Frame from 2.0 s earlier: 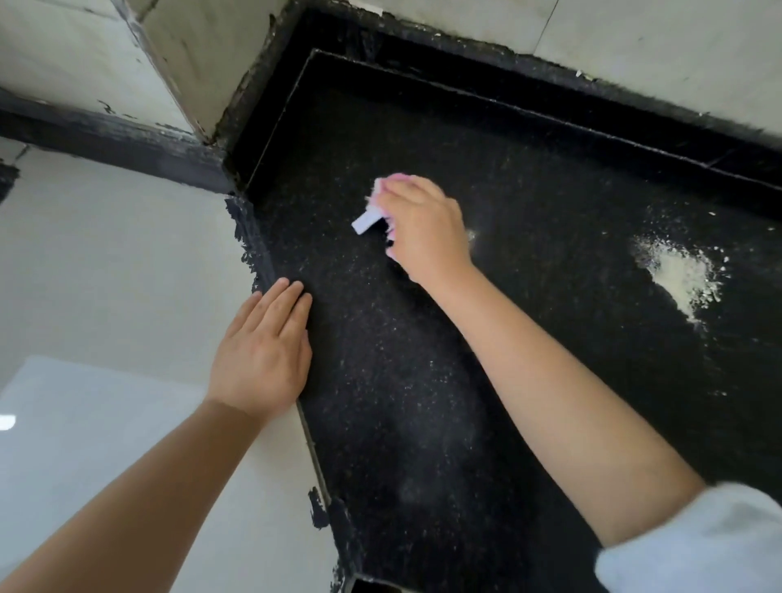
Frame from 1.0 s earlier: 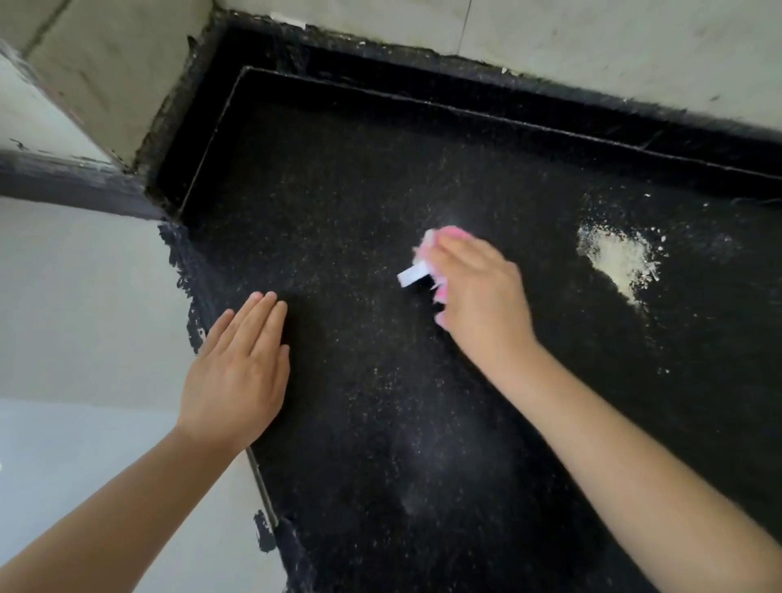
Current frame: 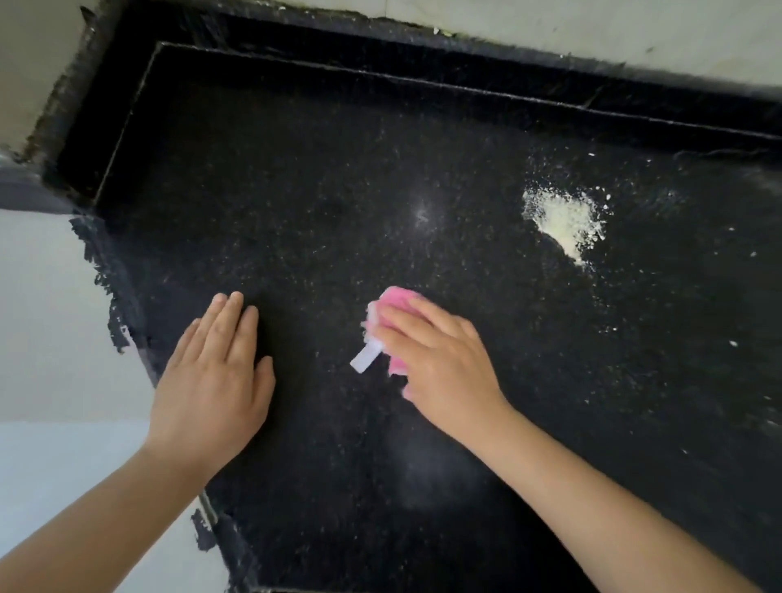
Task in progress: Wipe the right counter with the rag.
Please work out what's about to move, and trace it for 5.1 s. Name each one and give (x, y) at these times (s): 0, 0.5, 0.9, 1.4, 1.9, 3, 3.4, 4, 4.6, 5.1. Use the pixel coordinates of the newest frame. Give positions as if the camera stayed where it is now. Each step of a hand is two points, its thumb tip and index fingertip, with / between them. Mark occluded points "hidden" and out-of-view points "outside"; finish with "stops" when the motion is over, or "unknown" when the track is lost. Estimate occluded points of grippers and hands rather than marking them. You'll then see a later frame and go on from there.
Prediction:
pink rag with white tag: (392, 320) (283, 325) (387, 307) (445, 365) (551, 389) (625, 456) (623, 443) (639, 512) (704, 434) (709, 356)
left hand: (264, 351)/(237, 315) (217, 405)/(186, 375) (190, 419)/(162, 381) (343, 393)/(332, 356) (478, 326)/(461, 279) (486, 336)/(452, 299) (483, 339)/(460, 304) (564, 391)/(522, 358) (598, 362)/(566, 331) (596, 359)/(564, 331)
right hand: (402, 388)/(372, 329) (301, 367)/(255, 317) (388, 358)/(357, 298) (464, 443)/(426, 376) (582, 437)/(540, 395) (669, 502)/(610, 473) (644, 472)/(615, 461) (672, 539)/(630, 544) (727, 474)/(708, 447) (743, 371)/(704, 364)

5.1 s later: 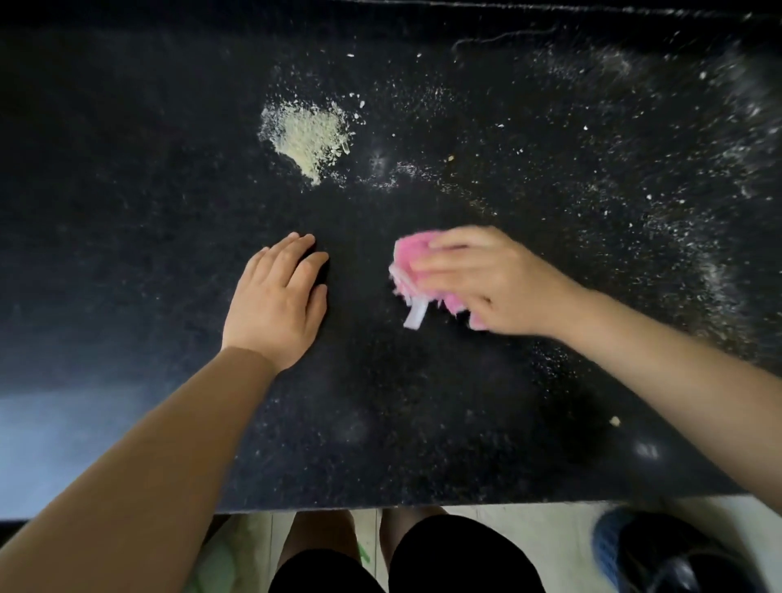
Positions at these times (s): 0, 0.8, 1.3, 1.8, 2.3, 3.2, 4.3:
pink rag with white tag: (420, 267) (358, 175) (289, 187) (446, 161) (223, 122) (305, 128) (110, 80)
pile of pale yellow crumbs: (309, 136) (309, 136) (305, 129) (352, 124) (497, 153) stops
left hand: (320, 282)/(312, 258) (314, 276)/(309, 261) (166, 204)/(134, 173) (160, 207)/(137, 178) (164, 214)/(145, 186) (24, 178)/(29, 174) outside
right hand: (451, 278)/(418, 276) (381, 200)/(356, 185) (307, 241)/(279, 189) (438, 174)/(437, 155) (230, 180)/(211, 123) (293, 157)/(294, 116) (120, 131)/(94, 65)

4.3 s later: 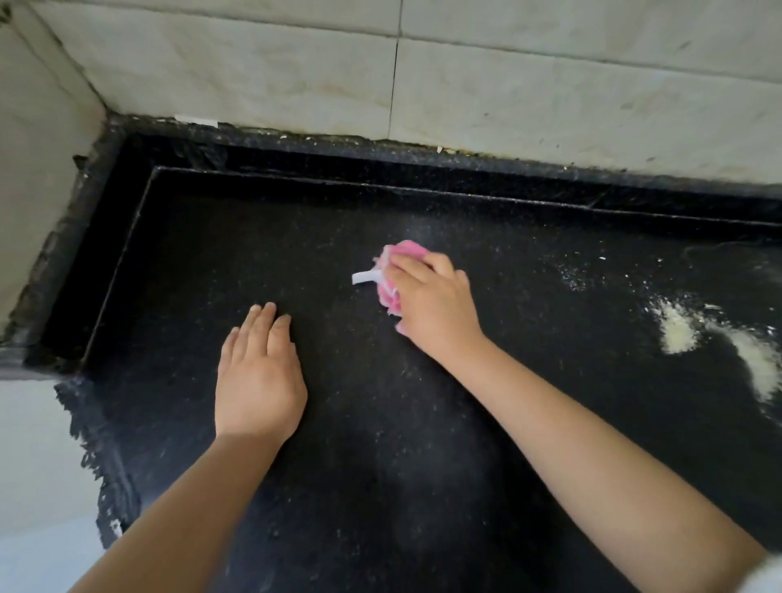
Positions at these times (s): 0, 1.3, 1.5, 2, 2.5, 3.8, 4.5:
pink rag with white tag: (395, 271) (497, 221) (599, 258) (619, 270) (606, 276) (579, 240) (688, 299)
left hand: (279, 345)/(275, 323) (483, 253)/(449, 235) (476, 254)/(451, 231) (475, 256)/(452, 225) (477, 253)/(455, 220) (489, 285)/(474, 275) (601, 272)/(581, 235)
right hand: (392, 314)/(383, 258) (497, 235)/(480, 206) (593, 256)/(584, 247) (620, 260)/(584, 253) (620, 267)/(590, 278) (564, 260)/(587, 215) (693, 290)/(659, 279)

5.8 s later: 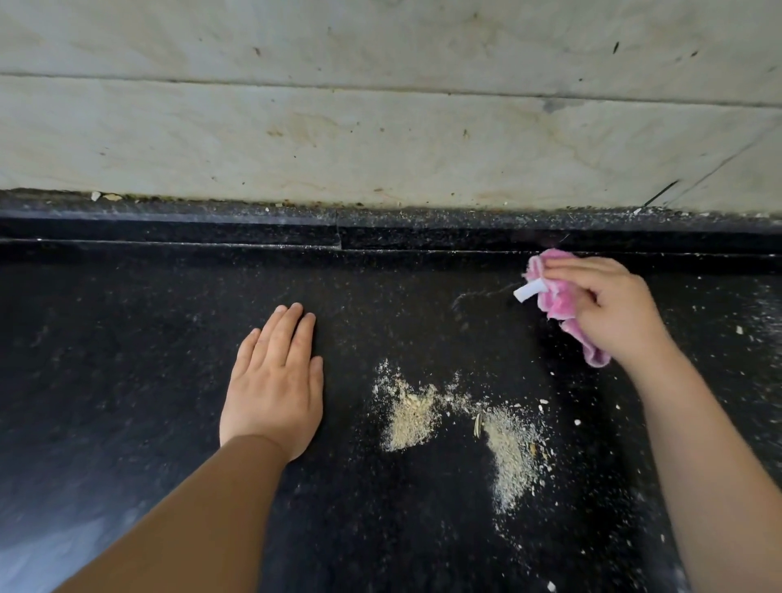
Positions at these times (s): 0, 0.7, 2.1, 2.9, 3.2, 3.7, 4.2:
pink rag with white tag: (557, 296) (537, 308) (299, 376) (475, 365) (459, 410) (548, 412) (404, 500)
pile of pale yellow crumbs: (507, 449) (507, 449) (507, 449) (562, 446) (602, 452) stops
left hand: (314, 352)/(296, 323) (316, 351)/(298, 319) (177, 422)/(178, 371) (246, 426)/(250, 374) (250, 425)/(250, 369) (249, 428)/(248, 370) (272, 436)/(249, 375)
right hand: (565, 287)/(535, 266) (532, 331)/(509, 293) (287, 403)/(282, 347) (454, 404)/(466, 333) (437, 461)/(448, 384) (519, 457)/(526, 399) (384, 581)/(375, 491)

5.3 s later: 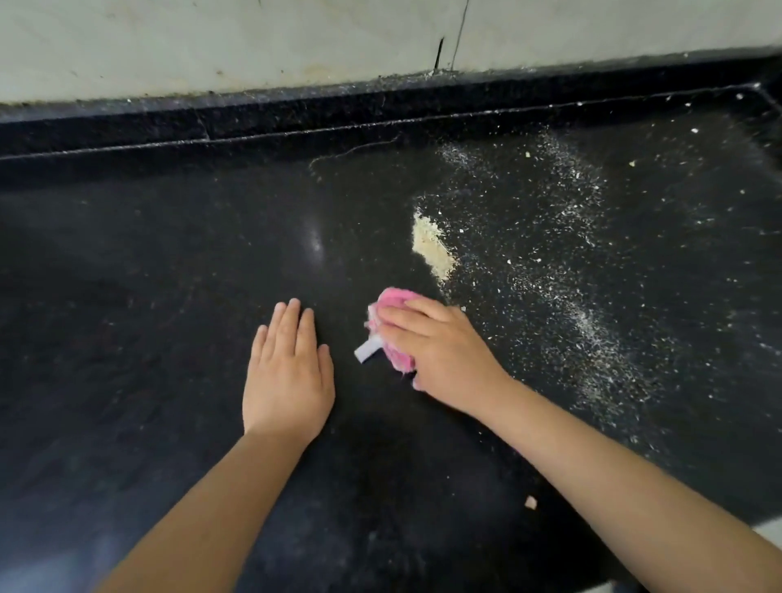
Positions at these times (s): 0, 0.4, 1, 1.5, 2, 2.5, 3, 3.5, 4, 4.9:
pink rag with white tag: (396, 326) (409, 381) (423, 460) (505, 310) (520, 467) (509, 493) (490, 432) (472, 503) (313, 563) (647, 443)
left hand: (318, 340)/(301, 310) (325, 328)/(298, 304) (320, 327)/(296, 295) (365, 393)/(342, 346) (373, 413)/(354, 367) (372, 416)/(354, 371) (361, 415)/(355, 371) (313, 487)/(299, 430) (244, 519)/(237, 463) (490, 363)/(454, 317)
right hand: (416, 391)/(378, 328) (427, 426)/(385, 388) (449, 510)/(400, 481) (519, 360)/(488, 312) (534, 533)/(493, 469) (535, 543)/(483, 494) (499, 491)/(468, 422) (483, 591)/(449, 510) outside/(280, 569) (658, 461)/(624, 447)

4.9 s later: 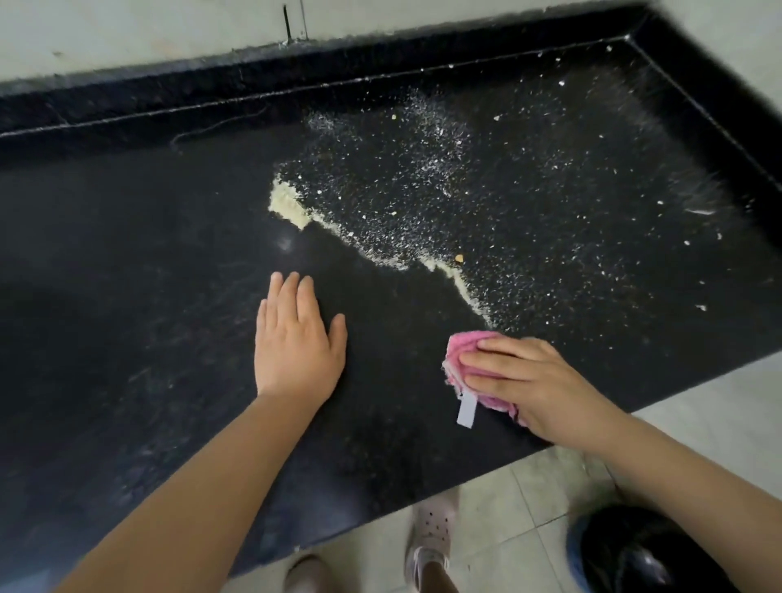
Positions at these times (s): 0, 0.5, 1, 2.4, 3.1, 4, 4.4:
pink rag with white tag: (478, 368) (485, 389) (512, 233) (338, 252) (295, 246) (312, 216) (285, 194)
pile of pale yellow crumbs: (288, 203) (288, 203) (288, 203) (288, 203) (288, 203) (274, 175) (404, 150)
left hand: (333, 309)/(298, 270) (333, 303)/(302, 274) (340, 302)/(301, 283) (276, 283)/(262, 268) (199, 203)/(182, 178) (189, 204)/(183, 185) (189, 211)/(184, 191)
right hand: (487, 383)/(458, 374) (521, 399)/(475, 405) (536, 239)/(507, 237) (362, 271)/(322, 249) (307, 263)/(275, 233) (313, 235)/(298, 219) (291, 225)/(269, 184)

